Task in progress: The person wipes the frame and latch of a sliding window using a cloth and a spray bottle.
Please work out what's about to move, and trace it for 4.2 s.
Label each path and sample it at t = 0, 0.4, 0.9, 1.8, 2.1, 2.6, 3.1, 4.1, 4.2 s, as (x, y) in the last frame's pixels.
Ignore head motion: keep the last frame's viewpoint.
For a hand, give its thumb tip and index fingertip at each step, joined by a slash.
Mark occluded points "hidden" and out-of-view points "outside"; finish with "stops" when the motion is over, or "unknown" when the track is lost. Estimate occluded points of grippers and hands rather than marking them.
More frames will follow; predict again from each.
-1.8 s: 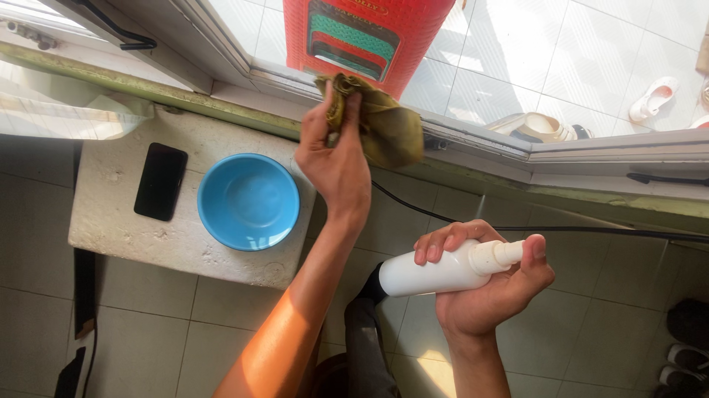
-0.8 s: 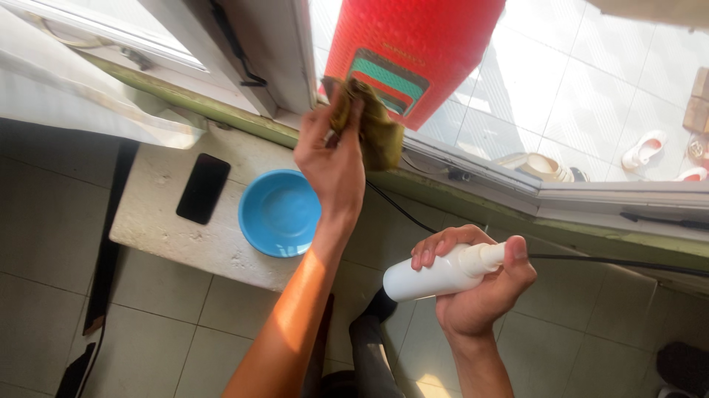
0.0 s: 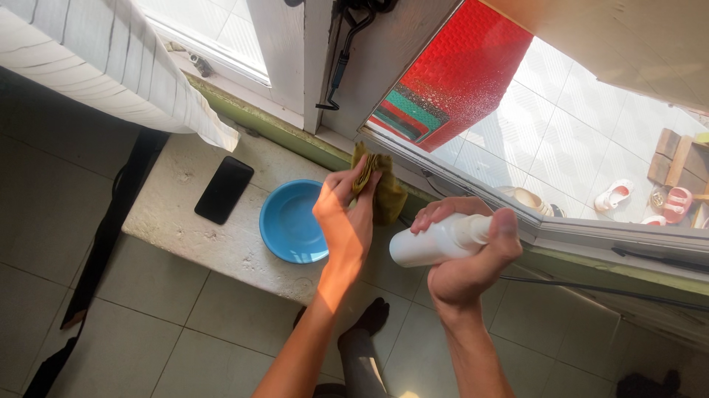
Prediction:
olive-yellow cloth: (380, 186) (417, 138) (450, 106) (457, 97) (433, 125) (451, 122) (491, 112) (492, 139) (482, 138)
white spray bottle: (441, 240) (482, 267) (562, 297) (527, 287) (527, 279) (535, 277) (535, 281) (543, 286) (542, 286)
left hand: (373, 178)/(364, 157) (415, 132)/(404, 106) (454, 111)/(451, 75) (456, 89)/(449, 59) (429, 118)/(424, 92) (447, 126)/(454, 98) (489, 119)/(500, 86) (508, 161)/(524, 143) (498, 160)/(512, 143)
right hand: (512, 212)/(439, 223) (575, 236)/(479, 245) outside/(553, 275) (624, 252)/(516, 260) (613, 245)/(510, 255) (629, 245)/(523, 255) (628, 252)/(522, 258) (630, 261)/(530, 266) (627, 260)/(529, 265)

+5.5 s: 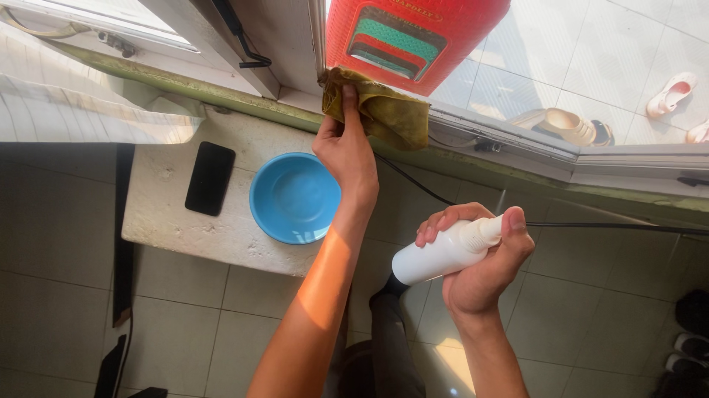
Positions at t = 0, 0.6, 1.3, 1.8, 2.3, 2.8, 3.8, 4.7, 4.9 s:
olive-yellow cloth: (377, 111) (374, 101) (382, 103) (359, 111) (417, 129) (453, 146) (542, 143) (476, 118) (452, 118)
white spray bottle: (448, 250) (444, 246) (458, 249) (490, 240) (510, 239) (555, 249) (576, 264) (561, 266) (556, 270)
left hand: (347, 89)/(356, 85) (368, 90)/(365, 90) (403, 119)/(391, 90) (350, 97)/(343, 82) (416, 115)/(410, 108) (458, 131)/(453, 132) (551, 162)/(571, 137) (473, 124)/(497, 100) (446, 110)/(435, 86)
right hand: (520, 211)/(444, 234) (522, 206)/(439, 226) (538, 212)/(455, 228) (570, 224)/(496, 225) (579, 233)/(515, 227) (637, 252)/(559, 237) (665, 273)/(579, 252) (656, 262)/(562, 251) (647, 265)/(557, 253)

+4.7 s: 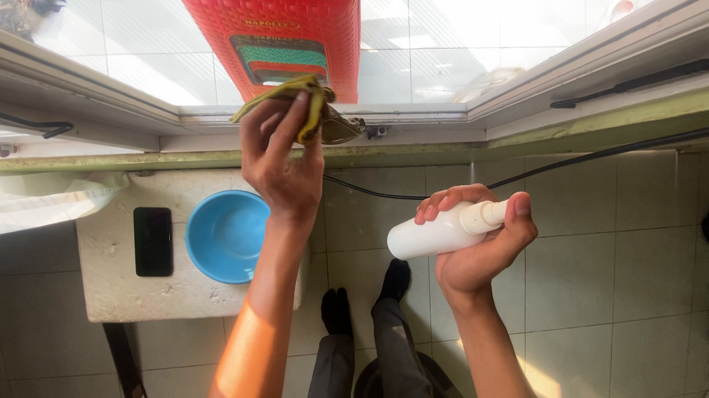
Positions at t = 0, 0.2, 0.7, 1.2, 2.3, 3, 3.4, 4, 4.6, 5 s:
olive-yellow cloth: (306, 111) (294, 118) (354, 123) (431, 133) (357, 102) (344, 110) (448, 90) (348, 112) (316, 134) (383, 133)
white spray bottle: (445, 230) (444, 236) (480, 233) (501, 244) (507, 246) (489, 245) (504, 244) (510, 251) (497, 254) (496, 256)
left hand: (317, 116)/(305, 89) (285, 113)/(258, 95) (327, 117)/(330, 111) (422, 117)/(418, 119) (372, 122)/(387, 89) (341, 110)/(327, 94) (451, 108)/(502, 75) (360, 128)/(396, 109) (297, 122)/(285, 109) (359, 117)/(359, 115)
right hand: (529, 197)/(447, 214) (524, 203)/(444, 218) (589, 218)/(488, 232) (612, 254)/(499, 245) (614, 243)/(508, 243) (584, 238)/(484, 241) (602, 242)/(502, 243) (606, 242)/(509, 247) (597, 243)/(498, 251) (588, 244)/(493, 253)

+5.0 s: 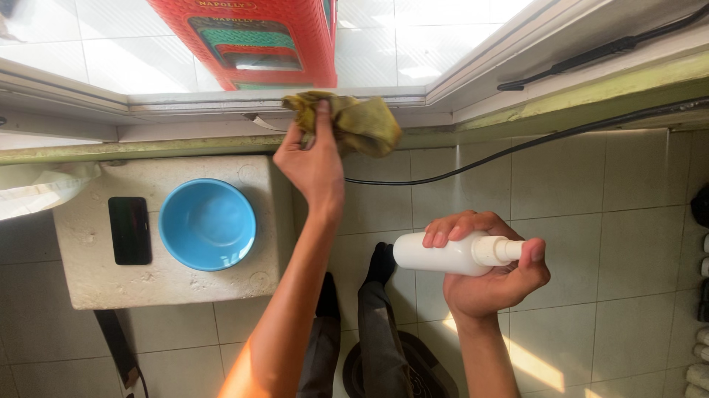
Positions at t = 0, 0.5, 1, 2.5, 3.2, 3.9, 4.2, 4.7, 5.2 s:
olive-yellow cloth: (349, 122) (427, 135) (430, 95) (334, 267) outside hidden hidden hidden outside
white spray bottle: (456, 252) (459, 253) (476, 258) outside outside outside outside outside outside
left hand: (322, 105)/(325, 103) (414, 113)/(410, 115) (451, 115)/(437, 73) (328, 272)/(316, 243) unknown
right hand: (547, 241)/(456, 249) (548, 243)/(458, 247) (583, 248)/(476, 248) outside outside outside outside outside outside

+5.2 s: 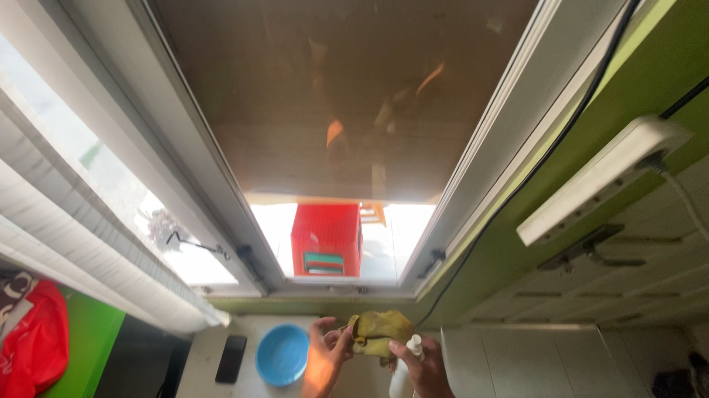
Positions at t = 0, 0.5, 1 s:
olive-yellow cloth: (380, 333) (370, 374) (378, 384)
white spray bottle: (404, 371) outside outside
left hand: (349, 328)/(334, 319) (350, 356)/(349, 340) (378, 367)/(379, 345)
right hand: (392, 345)/(388, 353) (369, 396)/outside outside

